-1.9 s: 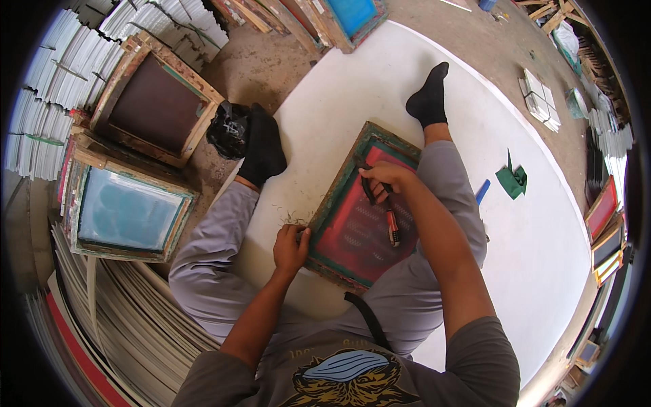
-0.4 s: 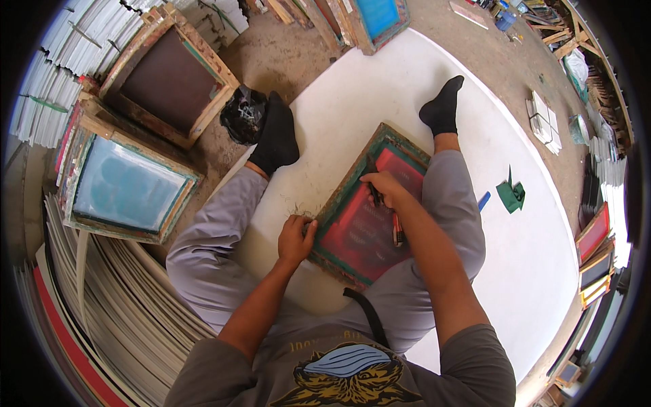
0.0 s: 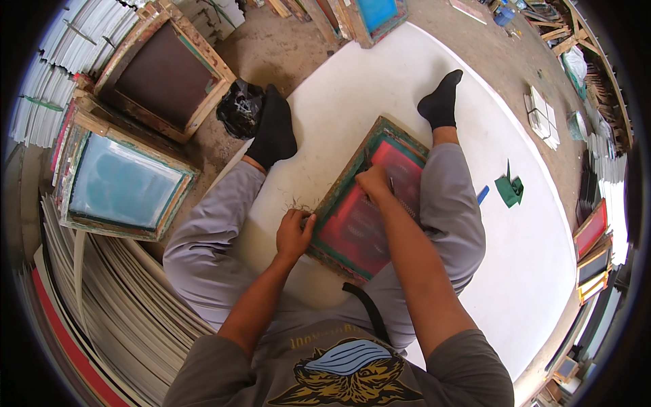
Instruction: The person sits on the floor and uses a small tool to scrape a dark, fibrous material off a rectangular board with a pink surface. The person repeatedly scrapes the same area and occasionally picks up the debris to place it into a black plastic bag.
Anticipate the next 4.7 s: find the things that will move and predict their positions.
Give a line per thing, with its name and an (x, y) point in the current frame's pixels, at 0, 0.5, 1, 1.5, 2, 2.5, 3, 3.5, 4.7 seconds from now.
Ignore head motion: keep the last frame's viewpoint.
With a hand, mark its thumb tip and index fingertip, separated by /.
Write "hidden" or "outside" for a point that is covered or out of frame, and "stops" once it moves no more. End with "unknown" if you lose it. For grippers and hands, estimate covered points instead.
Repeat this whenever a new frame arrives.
dark metal pliers: (368, 168) (322, 213) (316, 221) (362, 182) (369, 175) (367, 175) (371, 178) (364, 179) (360, 181)
left hand: (314, 216)/(309, 217) (302, 194)/(313, 196) (297, 194)/(302, 200) (308, 208)/(303, 208) (319, 214)/(313, 212) (318, 213)/(314, 211) (356, 152)/(356, 148) (361, 144)/(359, 143) (356, 142)/(353, 141)
right hand: (359, 177)/(364, 177) (318, 220)/(317, 221) (310, 229)/(314, 236) (354, 171)/(357, 184) (363, 162)/(364, 174) (361, 162)/(361, 174) (367, 168)/(363, 177) (363, 167)/(360, 176) (357, 170)/(356, 180)

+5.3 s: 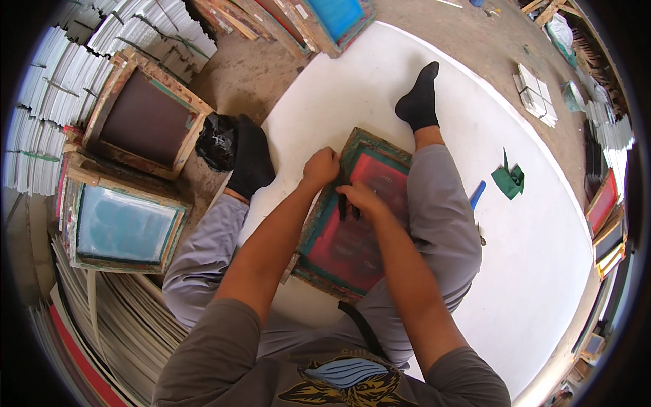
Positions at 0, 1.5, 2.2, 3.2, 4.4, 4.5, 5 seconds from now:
dark metal pliers: (345, 195) (353, 192) (346, 188) (325, 224) (375, 168) (375, 169) (364, 174)
left hand: (339, 155)/(332, 157) (317, 211)/(313, 209) (315, 217)/(312, 211) (284, 220)/(280, 225) (320, 238)/(312, 233) stops
right hand: (338, 189)/(341, 200) (341, 189)/(343, 192) (346, 200)/(349, 198) (314, 228)/(327, 234) (380, 179)/(384, 183) (378, 183)/(381, 186) (361, 186)/(360, 189)

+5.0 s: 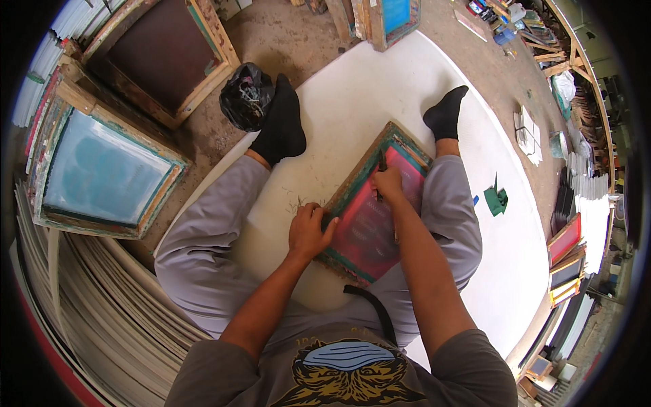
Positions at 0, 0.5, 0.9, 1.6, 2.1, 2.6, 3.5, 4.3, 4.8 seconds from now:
dark metal pliers: (382, 166) (329, 215) (326, 222) (375, 181) (383, 172) (378, 170) (315, 220) (388, 151) hidden
left hand: (336, 220)/(327, 213) (315, 190)/(321, 193) (309, 198)/(308, 206) (324, 214)/(316, 212) (325, 213)/(317, 211) (327, 213)/(318, 212) (298, 195)/(303, 204) (321, 214)/(313, 214) (323, 213)/(317, 214)
right hand: (377, 176)/(376, 179) (327, 230)/(327, 228) (321, 232)/(325, 235) (370, 166)/(369, 176) (375, 162)/(376, 173) (371, 174)/(370, 176) (313, 232)/(318, 234) (393, 159)/(390, 158) (391, 159)/(390, 157)

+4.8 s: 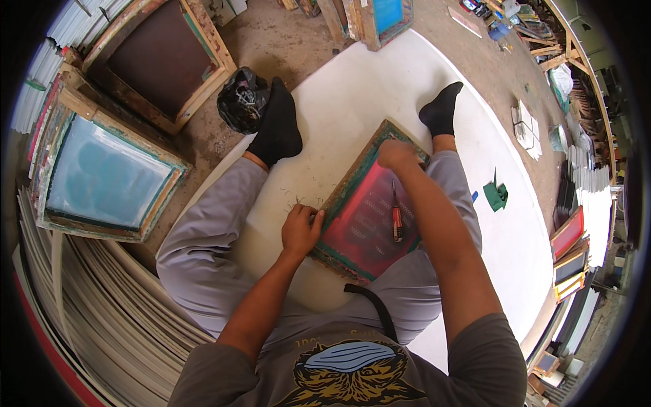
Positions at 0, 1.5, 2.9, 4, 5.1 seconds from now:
dark metal pliers: hidden (319, 221) (374, 173) (381, 177) (374, 174)
left hand: (322, 212)/(315, 214) (301, 198)/(309, 207) (301, 204)/(296, 207) (366, 141)/(359, 141) (302, 206)/(295, 203)
right hand: (388, 157)/(387, 156) (313, 227)/(319, 235) (365, 158)/(366, 171) (377, 164)/(372, 177) (369, 159)/(369, 170)

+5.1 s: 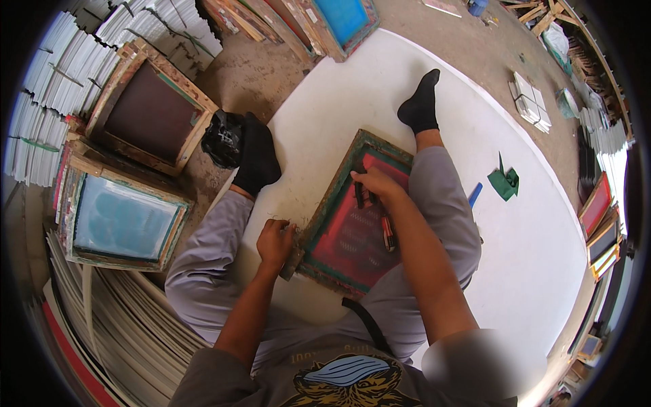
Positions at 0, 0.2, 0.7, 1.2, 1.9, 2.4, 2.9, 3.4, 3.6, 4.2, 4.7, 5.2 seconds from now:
dark metal pliers: (360, 186) (368, 180) (366, 178) (363, 181) (364, 169) (317, 223) (364, 178) (369, 169) (371, 166) (376, 156) (334, 199) (315, 231)
left hand: (294, 227)/(287, 224) (304, 224)/(299, 223) (314, 224)/(309, 223) (314, 224)/(310, 223) (314, 223)/(310, 222) (298, 202)/(307, 207) (294, 219)/(288, 221) (313, 228)/(309, 229) (315, 227)/(311, 229) (316, 227)/(312, 228) (299, 212)/(303, 213) (296, 216)/(296, 224)
right hand: (351, 172)/(355, 182) (356, 172)/(365, 181) (356, 167)/(364, 179) (354, 179)/(355, 183) (361, 178)/(361, 177) (314, 235)/(317, 236) (365, 185)/(368, 184) (382, 160)/(381, 158) (384, 161)/(383, 159) (381, 167)/(382, 163) (337, 215)/(337, 211) (313, 242)/(323, 242)

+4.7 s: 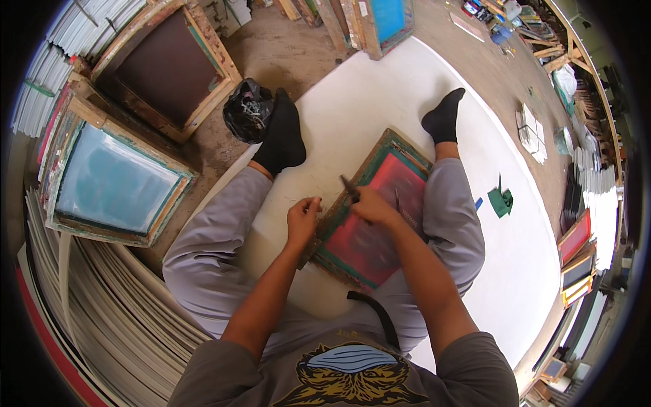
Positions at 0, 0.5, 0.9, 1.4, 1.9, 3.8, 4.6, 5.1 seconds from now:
dark metal pliers: (352, 191) (329, 221) (322, 224) (361, 190) (377, 172) (317, 223) (375, 168) (377, 172)
left hand: (317, 199)/(318, 201) (313, 203)/(311, 211) (299, 204)/(299, 209) (323, 214)/(318, 210) (329, 220)/(322, 215) (297, 204)/(303, 207) (321, 221)/(315, 221) (322, 221)/(316, 221)
right hand: (353, 207)/(352, 204) (327, 231)/(335, 233) (314, 232)/(332, 237) (363, 176)/(351, 188) (380, 156)/(367, 170) (315, 234)/(326, 234) (374, 151)/(363, 166) (367, 160)/(366, 167)

